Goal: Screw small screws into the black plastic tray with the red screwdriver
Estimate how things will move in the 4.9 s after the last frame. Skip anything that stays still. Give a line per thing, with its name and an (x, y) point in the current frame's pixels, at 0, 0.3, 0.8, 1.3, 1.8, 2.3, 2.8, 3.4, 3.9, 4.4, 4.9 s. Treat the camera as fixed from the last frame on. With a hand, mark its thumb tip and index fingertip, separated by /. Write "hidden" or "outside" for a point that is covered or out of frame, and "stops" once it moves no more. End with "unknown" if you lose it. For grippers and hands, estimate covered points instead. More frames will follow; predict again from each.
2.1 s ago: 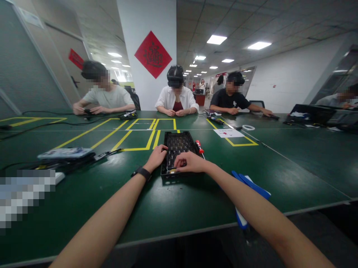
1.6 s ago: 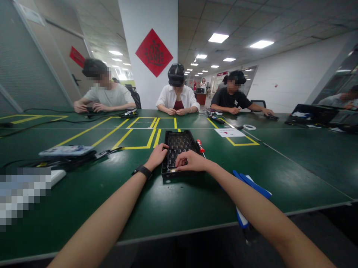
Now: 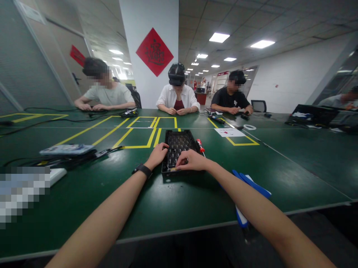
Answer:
right hand: (179, 170)/(177, 168) (179, 170)/(177, 168) (178, 171)/(176, 168) (179, 170)/(177, 168) (178, 170)/(177, 168) (179, 170)/(177, 168) (179, 170)/(177, 168) (179, 169)/(178, 168) (179, 156)/(179, 159) (219, 139)/(212, 144) (219, 144)/(212, 150)

